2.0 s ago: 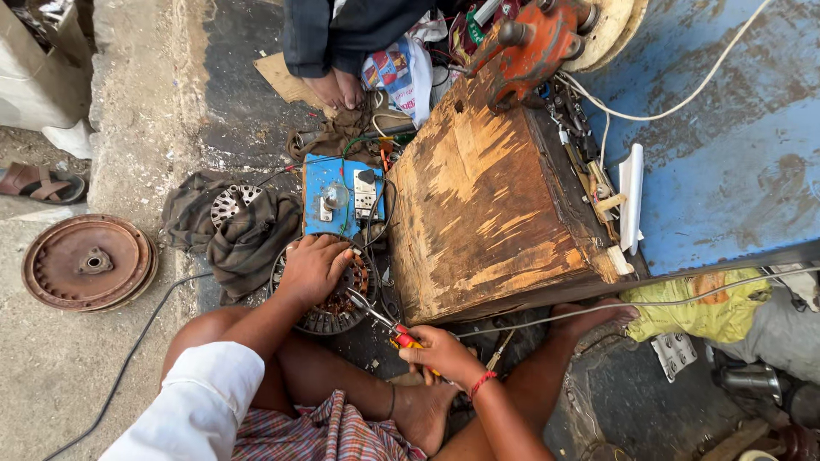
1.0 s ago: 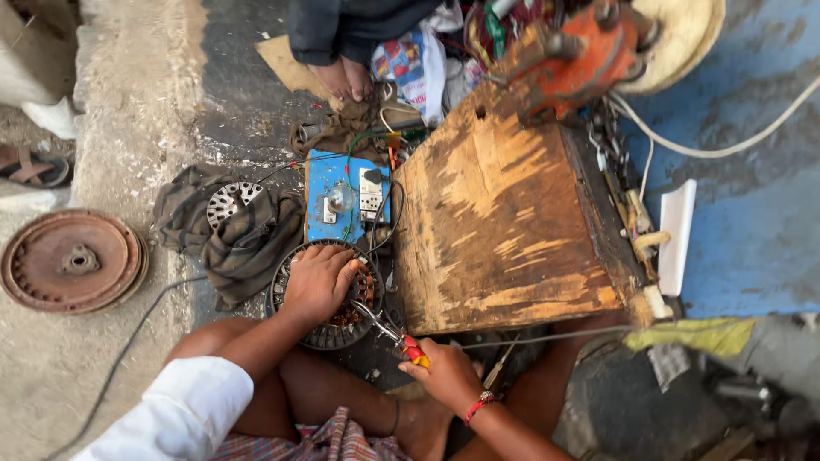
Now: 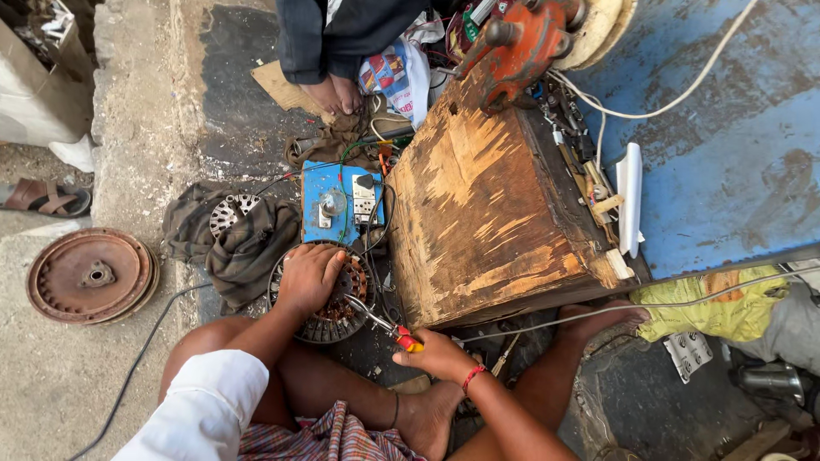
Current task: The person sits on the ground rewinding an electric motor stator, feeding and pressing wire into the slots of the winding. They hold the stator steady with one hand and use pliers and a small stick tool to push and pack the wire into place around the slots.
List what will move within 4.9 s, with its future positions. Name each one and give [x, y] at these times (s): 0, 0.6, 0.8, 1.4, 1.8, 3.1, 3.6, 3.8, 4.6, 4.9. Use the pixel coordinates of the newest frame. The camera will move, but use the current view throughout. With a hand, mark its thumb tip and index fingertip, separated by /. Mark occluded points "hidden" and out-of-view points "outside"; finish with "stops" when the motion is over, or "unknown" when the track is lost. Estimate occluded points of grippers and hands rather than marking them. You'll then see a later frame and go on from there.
pliers with red and yellow handles: [392, 329] [394, 336] [393, 336] [393, 329] [399, 320] [360, 265] [406, 332] [404, 331] [405, 323] [401, 333]
left hand: [341, 254]/[340, 249] [342, 254]/[342, 249] [343, 256]/[345, 250] [358, 280]/[343, 243] [348, 320]/[340, 252] stops
right hand: [397, 358]/[411, 344] [393, 356]/[413, 350] [393, 355]/[416, 353] [397, 352]/[416, 345] [406, 347]/[431, 341] [368, 260]/[375, 245] [421, 361]/[438, 346] [423, 366]/[428, 357] [431, 354]/[429, 345] [421, 361]/[422, 349]

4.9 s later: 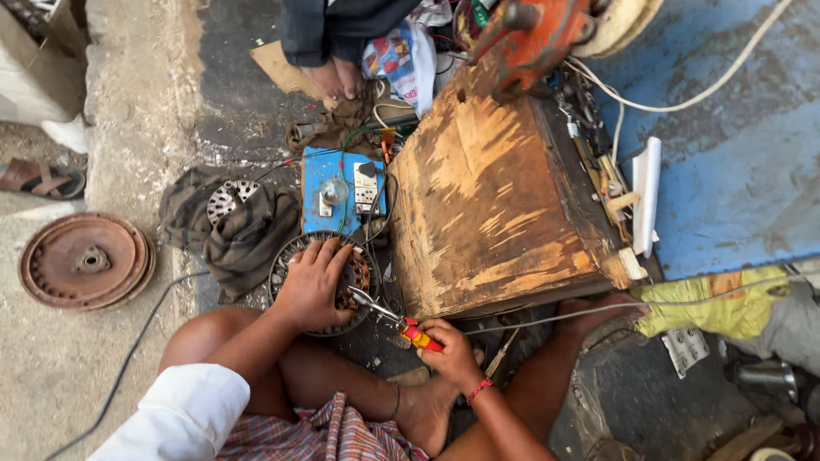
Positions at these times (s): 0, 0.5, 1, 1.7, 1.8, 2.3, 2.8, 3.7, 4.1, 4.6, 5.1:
right hand: [419, 352]/[420, 340] [414, 353]/[414, 342] [428, 346]/[433, 338] [402, 345]/[398, 334] [402, 344]/[397, 336] [412, 366]/[403, 354] [418, 348]/[426, 345] [414, 335]/[435, 327] [412, 336]/[432, 341] [407, 342]/[433, 343] [409, 332]/[433, 332]

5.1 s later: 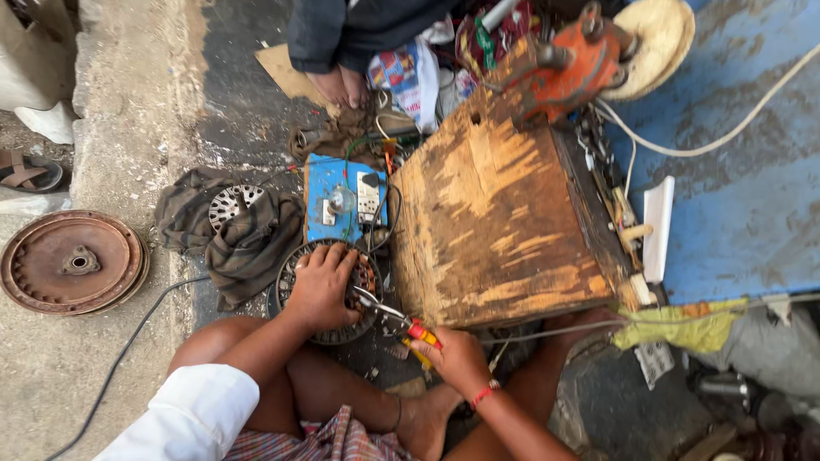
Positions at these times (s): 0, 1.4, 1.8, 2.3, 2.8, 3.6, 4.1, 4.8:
pliers with red and yellow handles: [406, 323] [406, 320] [408, 308] [402, 292] [402, 334] [393, 332] [390, 337] [383, 313]
left hand: [357, 312]/[353, 247] [354, 319]/[349, 249] [356, 318]/[351, 250] [356, 318]/[352, 251] [358, 319]/[354, 252] [348, 247]/[326, 238] [342, 245]/[316, 251] [345, 250]/[323, 255]
right hand: [412, 343]/[434, 344] [413, 351]/[427, 338] [433, 328]/[444, 319] [432, 293]/[441, 292] [403, 352]/[422, 343] [400, 352]/[418, 348] [394, 351]/[412, 347] [378, 329]/[390, 326]

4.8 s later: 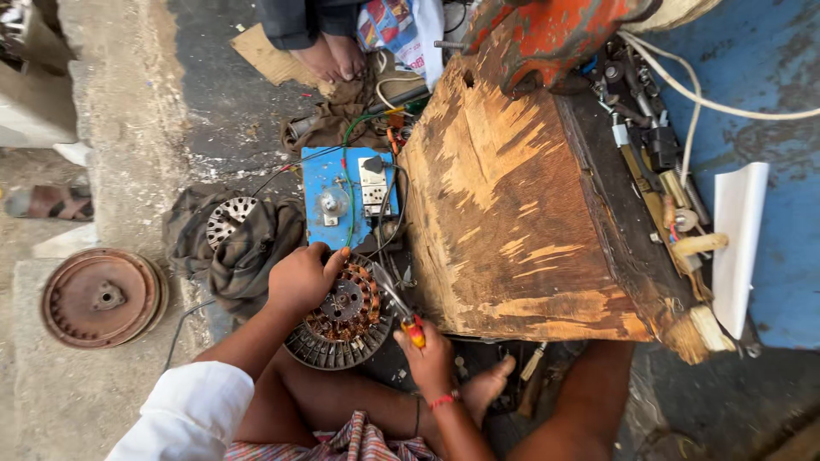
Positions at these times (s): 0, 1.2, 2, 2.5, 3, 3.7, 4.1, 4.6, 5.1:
pliers with red and yellow handles: [402, 311] [444, 379] [455, 369] [449, 368] [424, 368] [420, 364] [417, 373] [414, 364] [403, 360]
left hand: [344, 253]/[325, 259] [355, 321]/[351, 307] [367, 348]/[331, 295] [349, 344]/[343, 265] [324, 352]/[349, 273] [344, 350]/[348, 266] stops
right hand: [397, 331]/[412, 324] [453, 407]/[468, 391] [463, 399]/[480, 391] [456, 403]/[474, 392] [432, 399]/[454, 391] [428, 395]/[455, 385] [428, 410]/[452, 400] [431, 401]/[452, 385] [420, 394]/[439, 376]

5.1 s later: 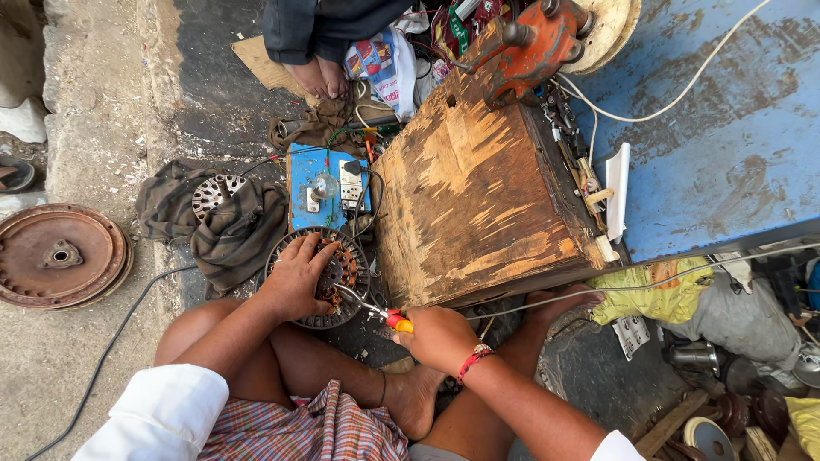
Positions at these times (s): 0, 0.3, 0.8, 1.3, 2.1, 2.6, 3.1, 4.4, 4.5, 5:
left hand: [326, 312]/[334, 240] [327, 309]/[337, 239] [328, 305]/[338, 240] [332, 302]/[337, 237] [328, 237]/[318, 236] [334, 239]/[330, 225] [330, 243]/[329, 238] stops
right hand: [396, 339]/[411, 326] [387, 342]/[403, 337] [379, 345]/[385, 346] [382, 341]/[397, 328] [389, 339]/[398, 330] [395, 337]/[401, 335] [383, 346]/[401, 336] [376, 341]/[391, 331] [375, 342]/[387, 339] [373, 341]/[394, 339]

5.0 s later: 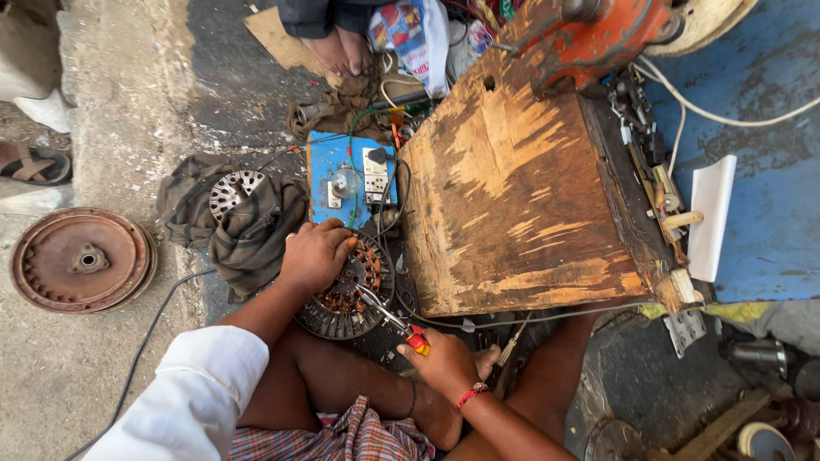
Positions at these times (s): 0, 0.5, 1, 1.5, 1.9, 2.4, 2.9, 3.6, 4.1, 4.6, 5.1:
pliers with red and yellow handles: [404, 329] [399, 325] [396, 324] [396, 329] [396, 318] [404, 298] [399, 285] [429, 313] [421, 318] [407, 338] [400, 332]
round motor stator with copper windings: [342, 286] [343, 284] [337, 286] [342, 289] [336, 290] [339, 288] [340, 287] [359, 306] [356, 304] [351, 301] [348, 294]
left hand: [350, 242]/[349, 234] [354, 243]/[353, 237] [353, 239]/[346, 226] [364, 244]/[359, 235] [351, 238]/[344, 229] [348, 237]/[341, 233] [346, 235]/[339, 232] [378, 256]/[374, 249] [372, 253]/[366, 245] [362, 255]/[358, 247] [354, 252]/[348, 247]
right hand: [400, 348]/[422, 344] [397, 343]/[417, 338] [392, 340]/[412, 332] [392, 342]/[409, 333] [397, 342]/[419, 331] [422, 326]/[444, 315] [440, 293]/[443, 289] [449, 341]/[470, 329] [431, 342]/[448, 334] [403, 352]/[415, 341] [404, 342]/[413, 327]

